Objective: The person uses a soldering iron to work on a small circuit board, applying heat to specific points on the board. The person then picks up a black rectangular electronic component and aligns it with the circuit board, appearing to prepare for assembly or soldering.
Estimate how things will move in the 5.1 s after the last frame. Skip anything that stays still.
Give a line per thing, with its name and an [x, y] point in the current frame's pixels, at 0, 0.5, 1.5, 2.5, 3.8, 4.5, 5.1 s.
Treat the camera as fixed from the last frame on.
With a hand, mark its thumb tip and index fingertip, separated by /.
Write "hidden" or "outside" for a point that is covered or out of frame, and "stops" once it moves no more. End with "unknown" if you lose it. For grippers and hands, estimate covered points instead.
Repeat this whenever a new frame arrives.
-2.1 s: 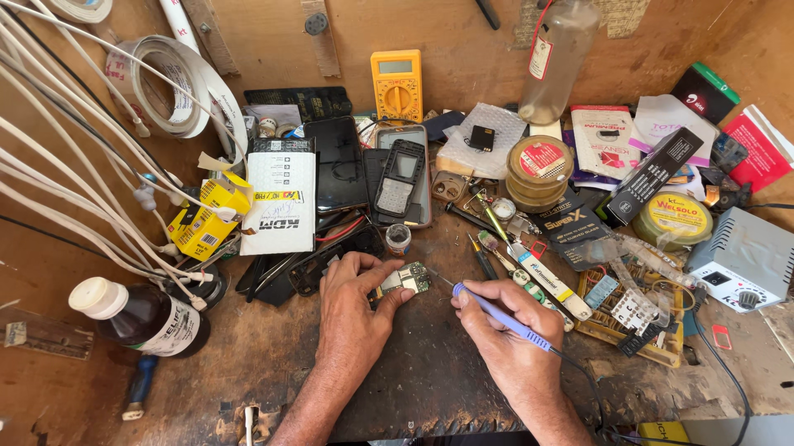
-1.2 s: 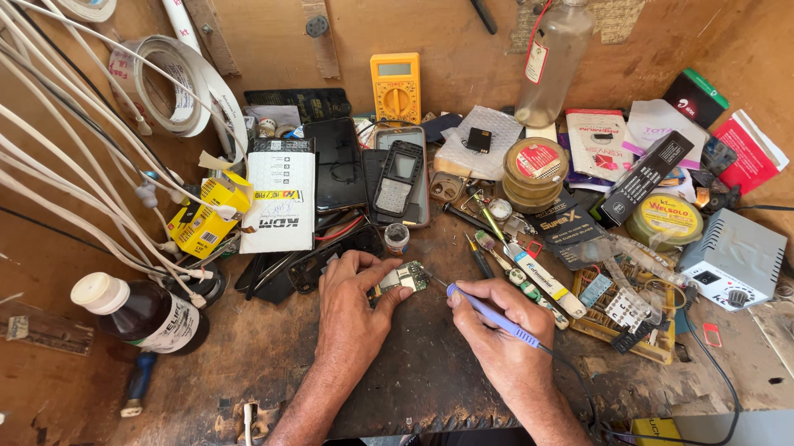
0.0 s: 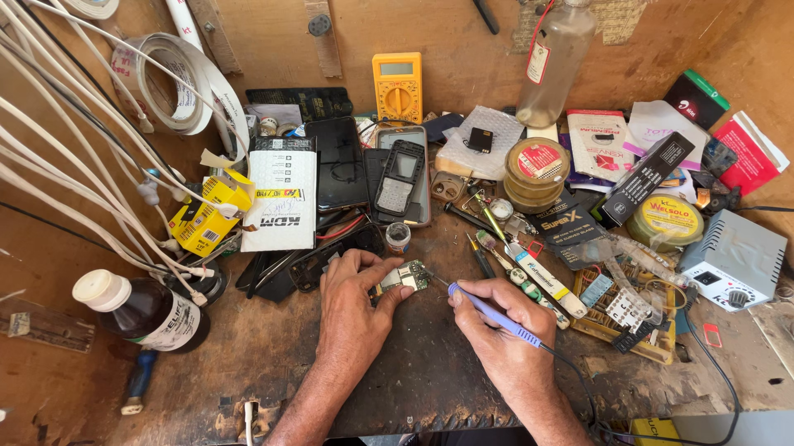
purple soldering iron: [489, 311] [495, 308] [515, 303] [500, 302] [493, 298] stops
left hand: [410, 294]/[399, 263] [408, 294]/[399, 263] [290, 308]/[271, 294] [392, 296]/[387, 261] [407, 284]/[403, 250] stops
right hand: [458, 300]/[460, 286] [465, 295]/[466, 283] [486, 285]/[491, 271] [474, 288]/[476, 268] [463, 283]/[464, 272] stops

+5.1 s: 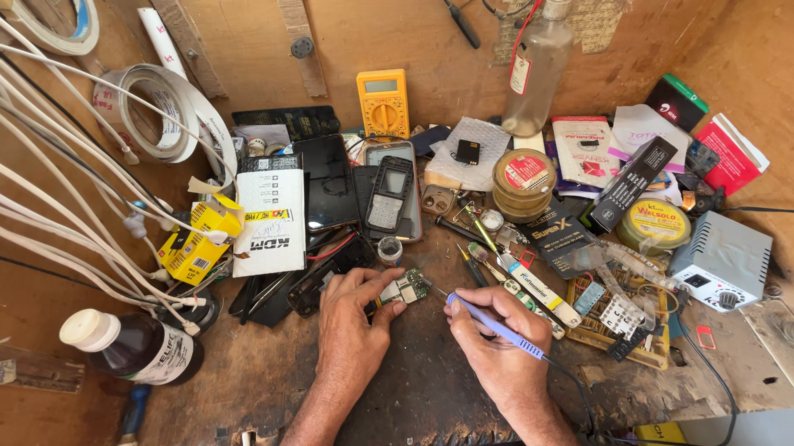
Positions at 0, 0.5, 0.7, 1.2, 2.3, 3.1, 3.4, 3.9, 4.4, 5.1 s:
left hand: [402, 307]/[400, 272] [402, 306]/[400, 273] [402, 306]/[400, 272] [402, 307]/[400, 274] [401, 306]/[399, 274] [402, 306]/[400, 273] [402, 306]/[399, 271] [418, 309]/[402, 270] [416, 296]/[402, 264] [415, 296]/[401, 266]
right hand: [455, 306]/[458, 296] [453, 307]/[456, 296] [452, 307]/[456, 296] [452, 306]/[455, 296] [452, 308]/[455, 295] [454, 309]/[460, 300] [455, 307]/[461, 299] [468, 300]/[472, 282] [461, 302]/[462, 292] [453, 305]/[455, 293]

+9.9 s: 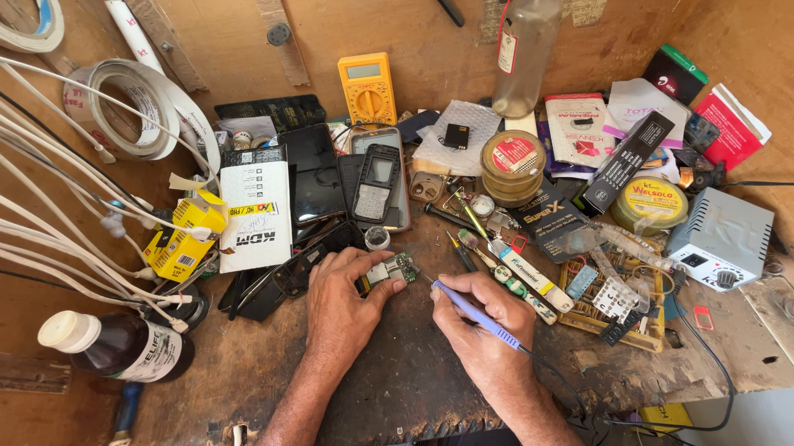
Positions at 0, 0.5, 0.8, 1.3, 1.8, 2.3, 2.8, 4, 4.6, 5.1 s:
purple soldering iron: [473, 311] [472, 310] [473, 310] [472, 311] [472, 309] [489, 292] [474, 295] [465, 296] stops
right hand: [437, 295]/[442, 279] [437, 295]/[442, 280] [436, 293]/[441, 278] [434, 294]/[440, 280] [434, 293]/[440, 278] [451, 275]/[454, 261] [437, 279]/[444, 267] [429, 284]/[434, 274] stops

